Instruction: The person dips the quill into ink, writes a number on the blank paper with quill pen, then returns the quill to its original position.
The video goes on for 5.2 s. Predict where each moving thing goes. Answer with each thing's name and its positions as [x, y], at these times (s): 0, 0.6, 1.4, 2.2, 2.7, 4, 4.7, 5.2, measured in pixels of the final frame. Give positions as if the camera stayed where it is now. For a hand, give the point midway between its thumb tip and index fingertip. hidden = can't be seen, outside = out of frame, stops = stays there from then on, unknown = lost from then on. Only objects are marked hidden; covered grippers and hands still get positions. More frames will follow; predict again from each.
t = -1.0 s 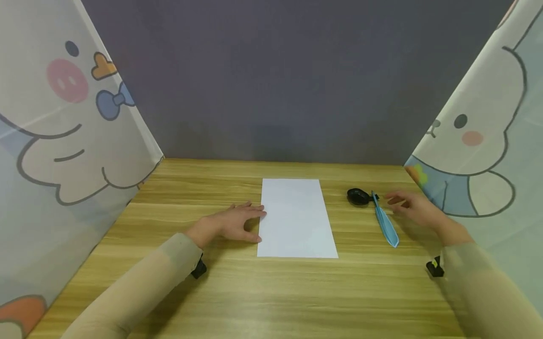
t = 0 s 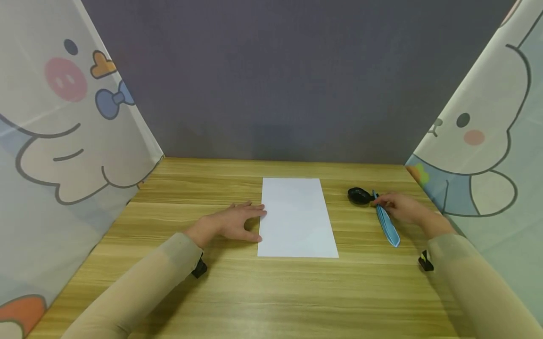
blue feather quill pen: [385, 219] [383, 220] [383, 189] [404, 184] [403, 181] [389, 177] [390, 176] [382, 171]
right hand: [383, 208] [389, 209] [387, 199] [386, 193] [384, 189] [374, 188] [376, 186] [365, 180]

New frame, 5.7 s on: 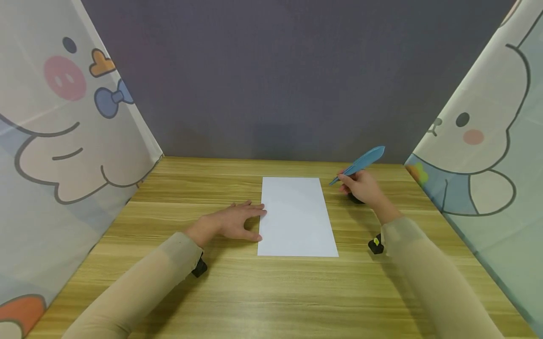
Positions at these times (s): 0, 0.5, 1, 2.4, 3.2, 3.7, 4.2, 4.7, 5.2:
blue feather quill pen: [358, 165] [341, 167] [332, 162] [321, 160] stops
right hand: [341, 176] [325, 177] [317, 171] [307, 168] stops

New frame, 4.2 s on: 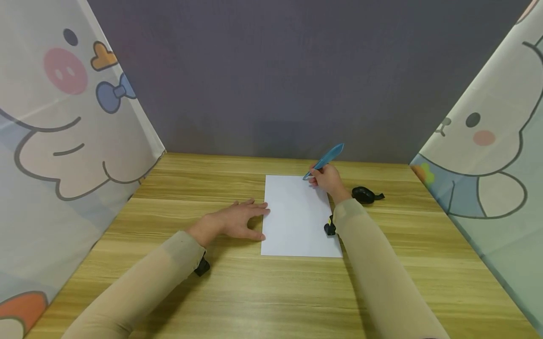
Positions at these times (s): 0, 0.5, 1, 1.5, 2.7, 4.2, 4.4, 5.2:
blue feather quill pen: [325, 160] [325, 160] [323, 161] [320, 161] [310, 165] [298, 173] [296, 175] [291, 180]
right hand: [312, 170] [311, 170] [310, 170] [307, 171] [298, 176] [285, 188] [283, 190] [277, 199]

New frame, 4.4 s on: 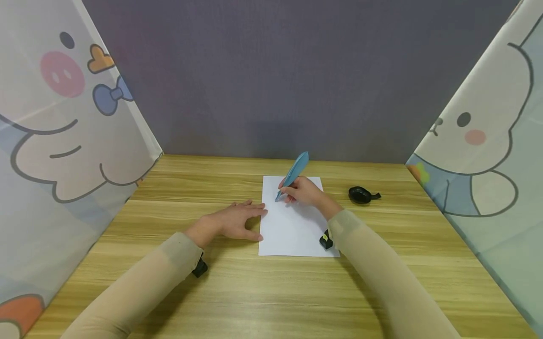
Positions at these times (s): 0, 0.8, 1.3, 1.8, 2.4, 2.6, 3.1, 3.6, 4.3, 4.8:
blue feather quill pen: [293, 175] [288, 181] [287, 186] [289, 195] [297, 202] [300, 203] [309, 206] [318, 207] [331, 203] [337, 199]
right hand: [280, 191] [275, 199] [274, 207] [276, 217] [284, 226] [288, 228] [296, 230] [306, 230] [321, 226] [327, 221]

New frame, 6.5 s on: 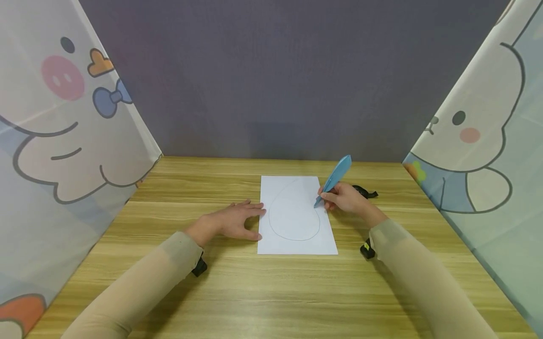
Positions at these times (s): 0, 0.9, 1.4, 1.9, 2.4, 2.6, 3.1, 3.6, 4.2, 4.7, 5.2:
blue feather quill pen: [333, 180] [327, 175] [320, 173] [313, 174] [309, 174] [307, 173] [302, 175] [296, 176] [291, 178] [288, 180] [287, 181]
right hand: [322, 197] [314, 190] [307, 189] [299, 189] [296, 189] [294, 189] [288, 191] [283, 193] [277, 196] [275, 198] [273, 199]

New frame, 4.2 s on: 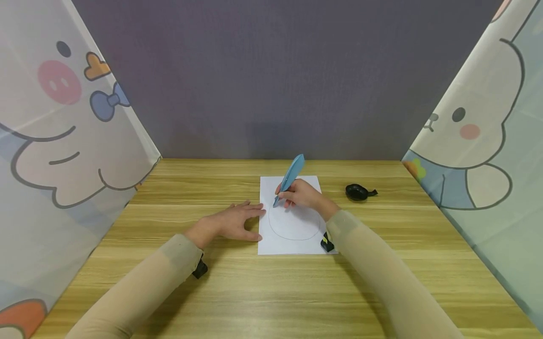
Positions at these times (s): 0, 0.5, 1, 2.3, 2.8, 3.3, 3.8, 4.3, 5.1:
blue feather quill pen: [290, 178] [287, 180] [286, 181] [345, 180] [358, 183] [364, 182] [364, 181] [368, 180] [363, 195]
right hand: [277, 196] [274, 198] [273, 200] [329, 197] [343, 198] [349, 195] [353, 192] [357, 189] [358, 192]

